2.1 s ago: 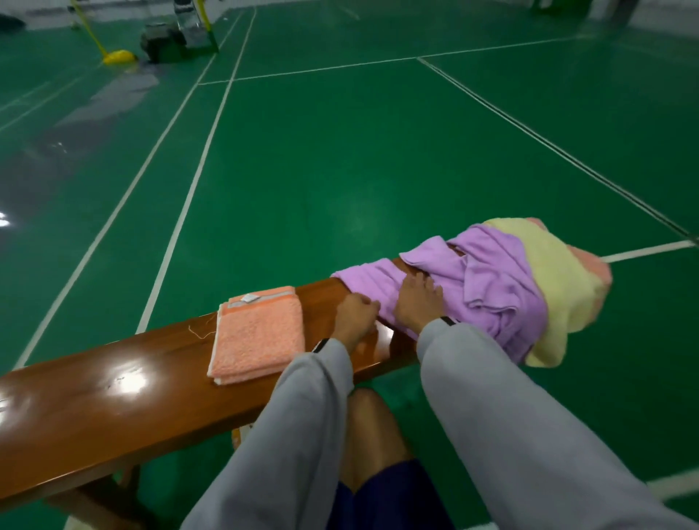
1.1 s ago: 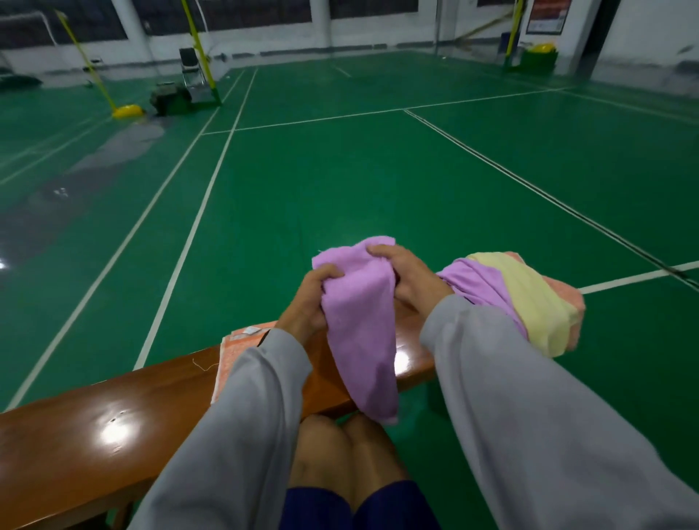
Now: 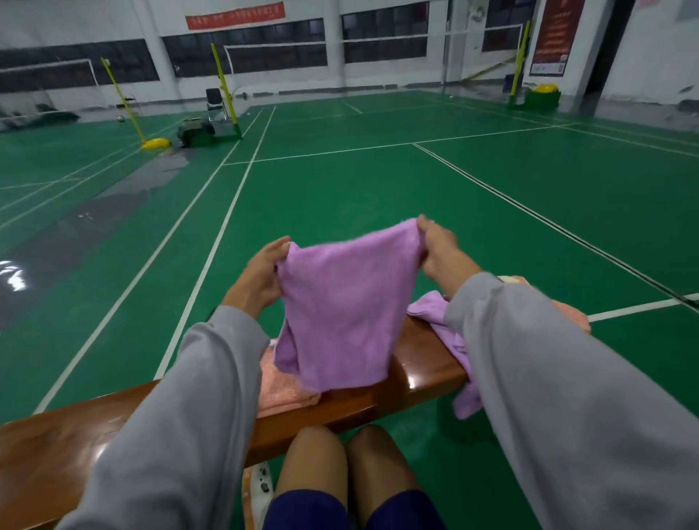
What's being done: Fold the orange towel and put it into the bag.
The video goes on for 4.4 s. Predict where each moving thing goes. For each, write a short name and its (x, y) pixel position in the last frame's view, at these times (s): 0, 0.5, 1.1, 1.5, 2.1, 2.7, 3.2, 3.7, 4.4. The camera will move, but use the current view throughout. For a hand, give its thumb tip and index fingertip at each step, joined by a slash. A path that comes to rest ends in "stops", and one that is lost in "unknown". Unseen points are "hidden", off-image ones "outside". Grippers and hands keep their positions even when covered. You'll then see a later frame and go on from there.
purple towel: (347, 306) (370, 287) (384, 297) (361, 280) (363, 256) (357, 258) (367, 257) (368, 244) (388, 370)
left hand: (296, 252)/(298, 248) (284, 240)/(285, 233) (339, 321)/(348, 318) (282, 222)/(290, 223) (281, 204)/(276, 196) (263, 191)/(268, 193) (272, 204)/(280, 202) (284, 200)/(290, 194) (312, 355)/(318, 357)
right hand: (409, 220)/(408, 227) (420, 219)/(430, 226) (396, 186)/(394, 180) (416, 188)/(419, 192) (435, 197)/(428, 202) (450, 186)/(442, 189) (460, 175)/(453, 179) (439, 186)/(441, 178) (470, 334)/(472, 338)

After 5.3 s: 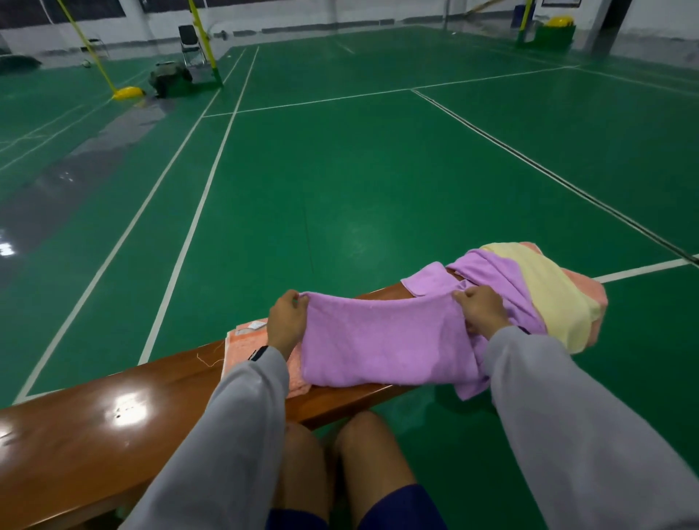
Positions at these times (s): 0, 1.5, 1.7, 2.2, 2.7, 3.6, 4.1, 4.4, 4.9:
purple towel: (384, 340) (330, 358) (330, 348) (335, 343) (341, 340) (225, 391) (219, 393) (221, 384) (235, 361)
left hand: (304, 296)/(305, 308) (300, 308)/(311, 333) (308, 337)/(308, 337) (301, 324)/(301, 318) (341, 334)/(338, 338) (232, 376)/(221, 371) (221, 392)/(222, 337) (254, 370)/(255, 345) (264, 351)/(255, 328)
right hand: (457, 290)/(457, 305) (313, 317)/(320, 328) (358, 318)/(361, 318) (362, 329)/(373, 329) (355, 328)/(359, 329) (251, 381)/(265, 384) (267, 373)/(286, 340) (258, 371)/(277, 343) (265, 349)/(274, 321)

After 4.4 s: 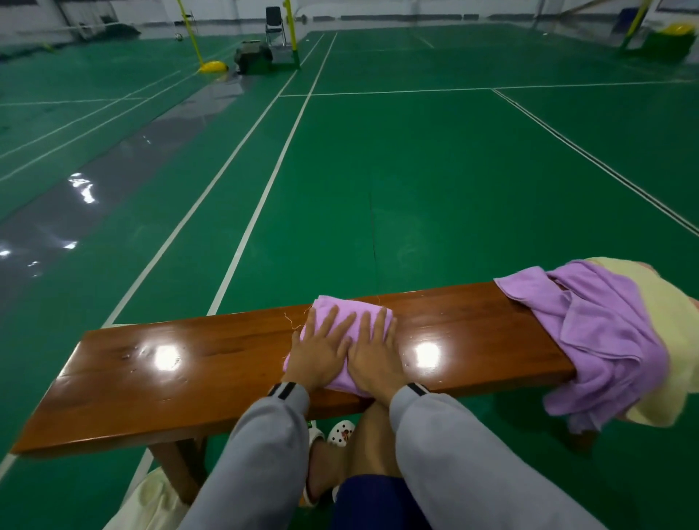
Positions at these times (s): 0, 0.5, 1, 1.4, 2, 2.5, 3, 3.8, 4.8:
purple towel: (342, 341) (353, 323) (365, 320) stops
purple towel: (584, 328) (584, 328) (584, 328) (579, 317) (546, 318) (540, 265) (541, 281) (532, 325) (496, 302)
left hand: (350, 338)/(349, 314) (358, 322)/(350, 299) (462, 315)/(451, 305) (547, 328)/(539, 335) (553, 253)/(544, 270) (563, 194)/(573, 204) (494, 236)/(494, 245) (555, 207)/(550, 232) (531, 202)/(508, 232)
right hand: (354, 339)/(371, 316) (360, 319)/(367, 295) (485, 318)/(482, 292) (592, 328)/(590, 319) (611, 266)/(587, 292) (565, 308)/(540, 311) (599, 223)/(589, 229) (546, 232)/(564, 228) (572, 171)/(567, 198)

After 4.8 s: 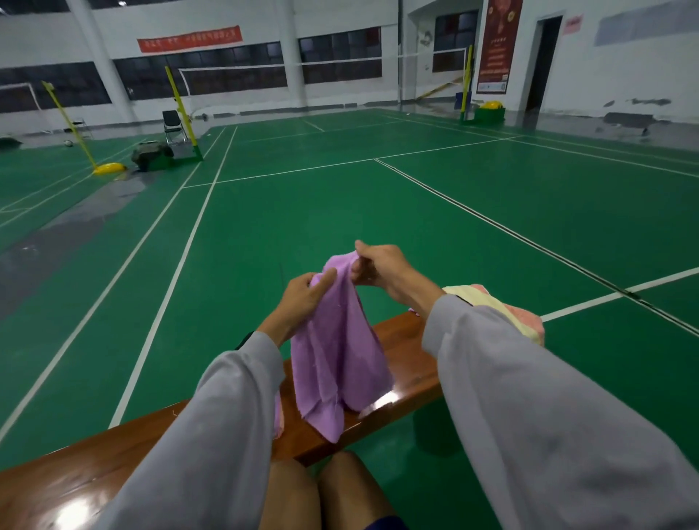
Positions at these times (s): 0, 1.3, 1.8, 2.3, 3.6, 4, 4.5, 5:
purple towel: (336, 350) (339, 292) (343, 311) (353, 304) (354, 284) (351, 285) (361, 296) (361, 286)
left hand: (335, 269)/(332, 292) (292, 271)/(318, 291) (312, 286)/(342, 309) (321, 287)/(331, 290) (278, 218)/(277, 230) (276, 226)/(271, 227) (276, 249)/(275, 250) (262, 230)/(264, 233)
right hand: (355, 243)/(353, 263) (351, 247)/(346, 248) (350, 231)/(343, 241) (366, 239)/(359, 248) (417, 222)/(424, 221) (416, 222)/(420, 206) (442, 229)/(438, 230) (445, 211)/(438, 211)

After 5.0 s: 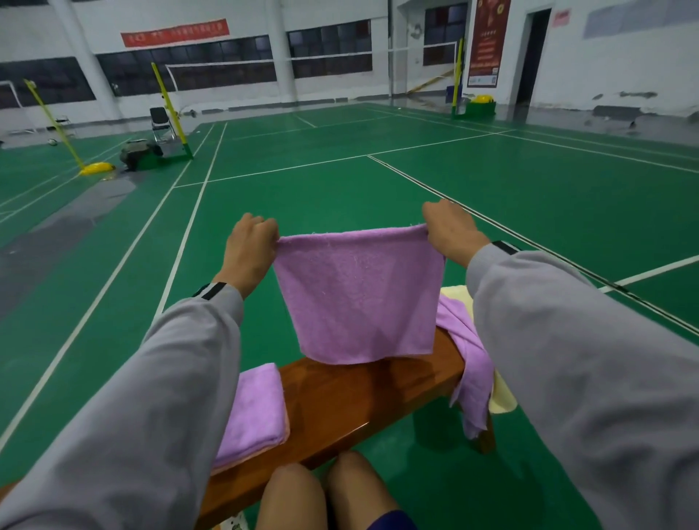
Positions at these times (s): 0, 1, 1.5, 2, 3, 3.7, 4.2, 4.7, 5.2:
purple towel: (363, 295) (354, 257) (378, 357) (381, 391) (379, 381) (339, 387) (344, 381) (305, 370) (239, 410)
left hand: (264, 242)/(266, 244) (274, 210)/(277, 208) (304, 340)/(306, 350) (304, 365)/(301, 376) (340, 382)/(316, 378) (313, 365)/(318, 384) (335, 372)/(315, 380) (285, 362)/(285, 362) (213, 424)/(201, 429)
right hand: (443, 220)/(435, 219) (434, 213)/(425, 208) (439, 316)/(441, 317) (447, 352)/(450, 361) (420, 366)/(442, 364) (336, 356)/(335, 354) (354, 371)/(376, 364) (321, 354)/(318, 354) (274, 402)/(280, 410)

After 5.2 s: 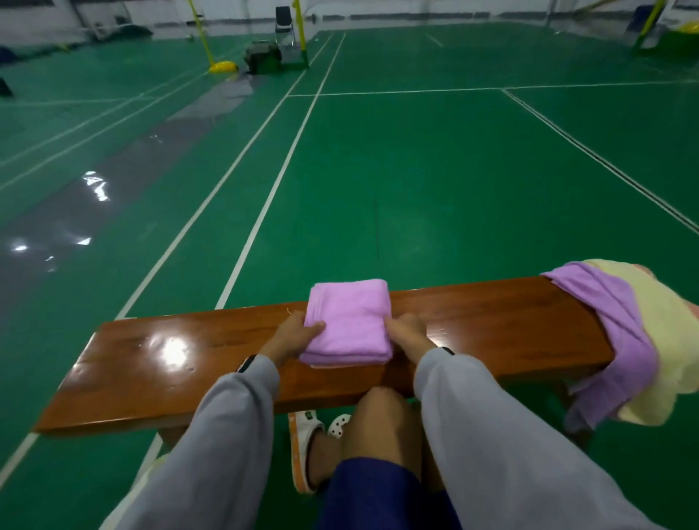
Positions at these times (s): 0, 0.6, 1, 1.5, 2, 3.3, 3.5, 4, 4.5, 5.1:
orange towel: (344, 365) (327, 375) (241, 413) outside hidden hidden hidden hidden hidden hidden
purple towel: (346, 358) (332, 362) (248, 388) outside outside outside outside outside hidden hidden
purple towel: (348, 319) (333, 324) (240, 338) outside outside outside outside outside outside outside
left hand: (325, 324)/(311, 323) (320, 311)/(325, 326) (210, 347)/(234, 349) outside outside outside outside outside outside outside
right hand: (384, 322)/(387, 332) (343, 312)/(345, 328) (245, 332)/(259, 337) outside/(28, 509) outside outside outside outside outside outside

